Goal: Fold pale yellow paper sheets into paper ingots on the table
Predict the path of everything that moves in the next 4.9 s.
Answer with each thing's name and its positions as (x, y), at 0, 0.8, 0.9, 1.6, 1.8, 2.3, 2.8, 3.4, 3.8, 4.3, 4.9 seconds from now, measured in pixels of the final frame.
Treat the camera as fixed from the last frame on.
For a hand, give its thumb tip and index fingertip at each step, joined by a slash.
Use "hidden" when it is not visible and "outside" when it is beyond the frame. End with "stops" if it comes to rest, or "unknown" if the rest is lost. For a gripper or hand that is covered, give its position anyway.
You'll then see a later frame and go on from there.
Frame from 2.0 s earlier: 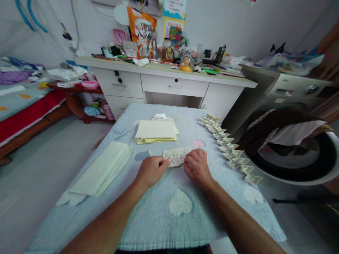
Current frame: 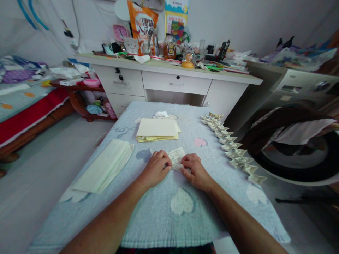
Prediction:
left hand: (170, 167)/(172, 168) (170, 165)/(171, 167) (170, 165)/(171, 167) (170, 165)/(172, 165) (170, 165)/(176, 166) (169, 165)/(175, 165) (168, 163)/(174, 164) (170, 165)/(172, 165) (169, 165)/(172, 165) (169, 160)/(169, 149) (168, 154)/(166, 143)
right hand: (181, 169)/(182, 172) (183, 166)/(185, 170) (184, 166)/(185, 170) (184, 166)/(186, 168) (184, 166)/(185, 164) (182, 168)/(178, 167) (173, 166)/(178, 164) (180, 169)/(183, 153) (190, 173)/(194, 151) (181, 167)/(188, 151) (183, 163)/(190, 146)

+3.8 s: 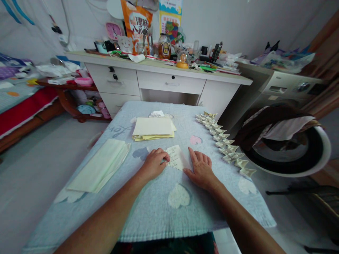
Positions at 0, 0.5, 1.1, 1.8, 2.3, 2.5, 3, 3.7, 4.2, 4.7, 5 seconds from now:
folded pale yellow paper sheet with writing: (174, 157) (173, 155) (170, 153) (179, 150) (179, 152) (178, 153) (175, 157) stops
left hand: (166, 163)/(169, 162) (166, 157)/(166, 147) (164, 152)/(163, 141) (169, 158)/(166, 139) (167, 160)/(174, 156) (170, 168)/(177, 166) (172, 171)/(176, 171) (173, 163)/(169, 164) (172, 160)/(168, 164) stops
right hand: (186, 169)/(189, 148) (177, 164)/(184, 148) (180, 159)/(186, 143) (186, 151)/(192, 140) (184, 153)/(191, 141) (182, 155)/(189, 141) (179, 161)/(180, 149) (180, 166)/(180, 168) (177, 165)/(179, 166) (178, 166)/(175, 161) (178, 165)/(175, 161)

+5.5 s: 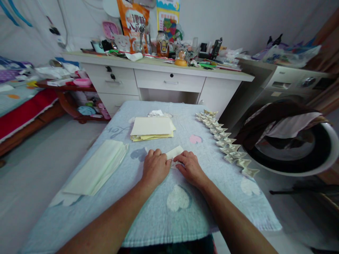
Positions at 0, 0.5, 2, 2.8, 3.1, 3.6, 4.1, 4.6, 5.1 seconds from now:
left hand: (170, 160)/(166, 163) (170, 160)/(166, 163) (162, 164)/(159, 161) (168, 165)/(162, 156) (168, 165)/(162, 156) (168, 164)/(166, 153) (171, 164)/(167, 154) (174, 160)/(175, 156) (174, 158)/(174, 156)
right hand: (177, 166)/(173, 161) (177, 166)/(173, 162) (173, 167)/(173, 161) (172, 166)/(173, 161) (177, 168)/(173, 160) (183, 170)/(177, 158) (188, 159)/(185, 154) (182, 156)/(181, 158) (181, 156)/(182, 161)

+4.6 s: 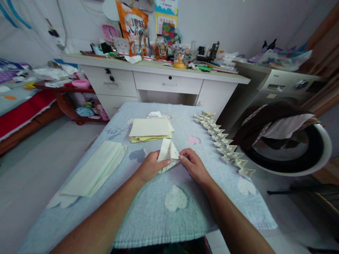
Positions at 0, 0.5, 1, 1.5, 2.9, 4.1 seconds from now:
folded pale yellow paper sheet with writing: (168, 155) (168, 159) (167, 158) (168, 162) (171, 169) (168, 167)
left hand: (172, 161)/(173, 157) (172, 159)/(172, 156) (171, 157)/(171, 155) (172, 159)/(173, 159) (162, 156)/(162, 158) (162, 163)/(166, 162)
right hand: (180, 157)/(179, 159) (179, 157)/(180, 162) (181, 156)/(182, 161) (181, 156)/(182, 161) (180, 160)/(182, 163) (178, 166)/(173, 163)

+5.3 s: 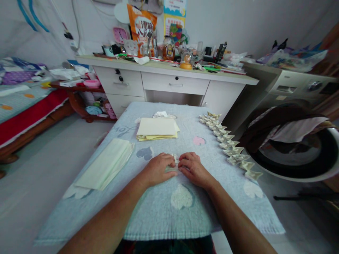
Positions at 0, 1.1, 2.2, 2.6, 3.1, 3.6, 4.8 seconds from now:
left hand: (176, 173)/(175, 170) (170, 169)/(174, 168) (170, 163)/(167, 166) (169, 164)/(167, 163) (166, 165)/(165, 163) (165, 164)/(168, 167) (168, 166)/(163, 161)
right hand: (180, 169)/(178, 169) (180, 168)/(178, 168) (180, 163)/(182, 165) (183, 162)/(185, 164) (184, 162)/(186, 164) (186, 163)/(187, 160) (174, 164)/(176, 163)

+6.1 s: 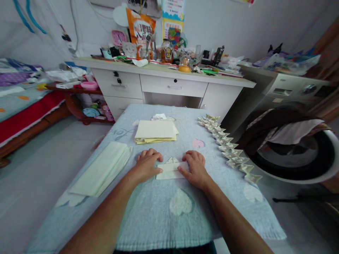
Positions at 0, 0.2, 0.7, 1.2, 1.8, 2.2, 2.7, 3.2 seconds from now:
folded pale yellow paper sheet with writing: (171, 169) (171, 170) (175, 160) (181, 163) (189, 155) (179, 163) (179, 167) (178, 167)
left hand: (159, 171)/(161, 163) (161, 170)/(164, 162) (174, 164)/(174, 157) (174, 158)/(173, 160) (173, 159)/(170, 149) (177, 171)/(178, 167) (171, 173)/(176, 174) (163, 176)/(170, 176)
right hand: (181, 168)/(182, 160) (180, 170)/(182, 164) (182, 161)/(184, 154) (181, 163)/(178, 158) (188, 158)/(189, 158) (184, 166)/(180, 163) (191, 173)/(183, 170) (192, 172)/(187, 172)

